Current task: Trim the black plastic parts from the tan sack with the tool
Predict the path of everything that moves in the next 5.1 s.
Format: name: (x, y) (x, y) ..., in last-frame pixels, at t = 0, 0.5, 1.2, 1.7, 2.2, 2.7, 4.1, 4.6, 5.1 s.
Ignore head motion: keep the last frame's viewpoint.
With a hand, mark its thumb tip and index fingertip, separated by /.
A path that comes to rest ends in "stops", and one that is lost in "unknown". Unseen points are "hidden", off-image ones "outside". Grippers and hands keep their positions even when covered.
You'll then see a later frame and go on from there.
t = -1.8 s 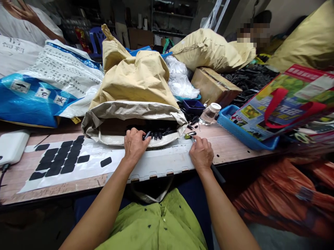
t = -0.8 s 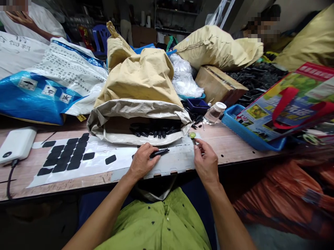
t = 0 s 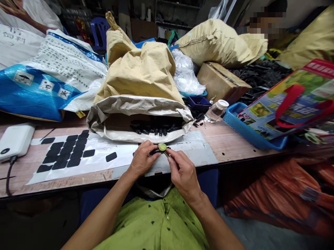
small mallet with yellow-green head: (168, 156) (170, 155) (197, 139) (197, 139) (196, 139) (197, 139) (201, 139) (167, 153) (170, 153)
black plastic part: (156, 151) (157, 151) (168, 162) hidden hidden hidden hidden hidden hidden
left hand: (159, 152)/(161, 150) (159, 152)/(161, 148) (165, 166)/(167, 164) (155, 193)/(160, 182) (144, 126)/(134, 128) (138, 132)/(131, 131) (158, 151)/(158, 148) stops
right hand: (171, 159)/(164, 150) (175, 157)/(169, 149) (198, 141)/(197, 136) (198, 141)/(197, 136) (198, 141)/(197, 136) (198, 141)/(197, 136) (201, 142)/(199, 135) (170, 156)/(164, 149) (175, 155)/(169, 149)

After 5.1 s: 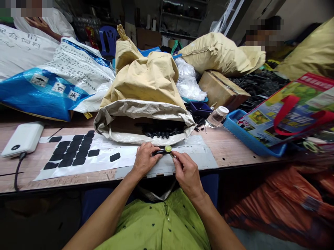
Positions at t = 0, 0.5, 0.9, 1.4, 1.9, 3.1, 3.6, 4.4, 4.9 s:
small mallet with yellow-green head: (173, 156) (201, 143) (200, 143) (201, 143) (201, 142) (201, 142) (202, 142) (204, 146) (176, 156)
black plastic part: (159, 152) (162, 152) (168, 161) hidden hidden hidden hidden hidden hidden
left hand: (161, 154)/(161, 150) (160, 154)/(161, 150) (164, 163)/(167, 161) (153, 187)/(157, 178) (153, 199)/(152, 199) (155, 120)/(152, 119) (152, 122)/(150, 120) (158, 154)/(158, 150) (160, 154)/(161, 150)
right hand: (177, 158)/(172, 151) (203, 146)/(201, 141) (202, 145)/(201, 140) (202, 145)/(201, 139) (202, 145)/(201, 139) (202, 145)/(201, 139) (202, 145)/(202, 139) (206, 150)/(205, 148) (180, 161)/(175, 153)

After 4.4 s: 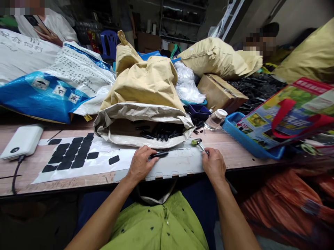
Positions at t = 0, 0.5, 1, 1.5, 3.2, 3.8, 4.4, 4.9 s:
small mallet with yellow-green head: (202, 149) (174, 158) (170, 160) (198, 150) (204, 146) stops
left hand: (157, 157)/(157, 153) (159, 157)/(160, 153) (158, 157)/(160, 154) (158, 157)/(159, 153) (148, 130)/(147, 125) (152, 131)/(151, 127) (147, 128)/(145, 127) (160, 155)/(164, 145)
right hand: (204, 152)/(204, 150) (178, 164)/(174, 155) (175, 166)/(169, 156) (200, 155)/(197, 147) (207, 151)/(206, 144) stops

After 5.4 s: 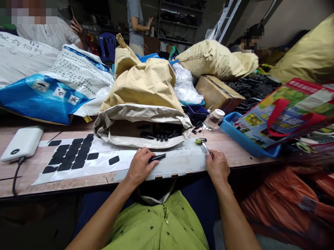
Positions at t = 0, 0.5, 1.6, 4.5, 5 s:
small mallet with yellow-green head: (206, 149) (179, 161) (189, 154) (207, 145) (208, 147)
right hand: (210, 154)/(208, 152) (183, 168)/(179, 159) (193, 161)/(190, 151) (211, 150)/(210, 145) (211, 151)/(210, 147)

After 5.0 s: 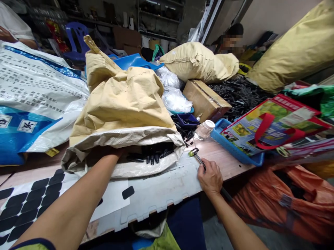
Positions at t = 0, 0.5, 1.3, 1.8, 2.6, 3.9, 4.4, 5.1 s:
small mallet with yellow-green head: (199, 160) (199, 159) (199, 158) (198, 160) (159, 192) (192, 160) stops
black plastic part: hidden hidden (148, 183) (147, 181) (146, 183) (169, 239) hidden hidden
right hand: (203, 165)/(202, 160) (202, 164)/(201, 159) (201, 164)/(201, 159) (201, 165)/(200, 161) (165, 199)/(158, 185) (194, 165)/(195, 160) stops

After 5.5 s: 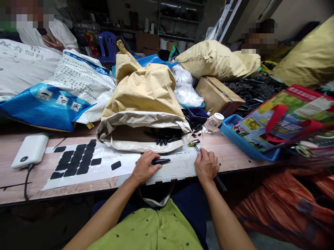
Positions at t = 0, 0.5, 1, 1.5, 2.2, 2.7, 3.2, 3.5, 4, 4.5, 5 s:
small mallet with yellow-green head: (198, 149) (179, 165) (168, 165) (200, 150) (200, 149) (200, 150) (200, 150) (201, 150) (203, 150) (164, 166) (187, 157)
black plastic part: (160, 161) (159, 161) (157, 160) (160, 160) (166, 198) hidden hidden hidden hidden hidden hidden
black plastic part: hidden hidden hidden hidden hidden hidden hidden (154, 133) (158, 159) (155, 159) (158, 159)
left hand: (160, 164)/(160, 158) (158, 162)/(159, 160) (159, 163)/(160, 160) (159, 162)/(159, 160) (162, 199)/(162, 200) (161, 145)/(163, 150) (152, 131)/(151, 130) (154, 135)/(151, 134) (159, 161)/(159, 157) stops
right hand: (200, 153)/(201, 149) (182, 168)/(180, 161) (171, 171)/(168, 161) (201, 155)/(200, 149) (202, 154)/(202, 149) (202, 154)/(203, 149) (203, 154)/(203, 149) (203, 154)/(203, 149) (205, 155)/(204, 150) (170, 171)/(165, 162) (190, 161)/(188, 153)

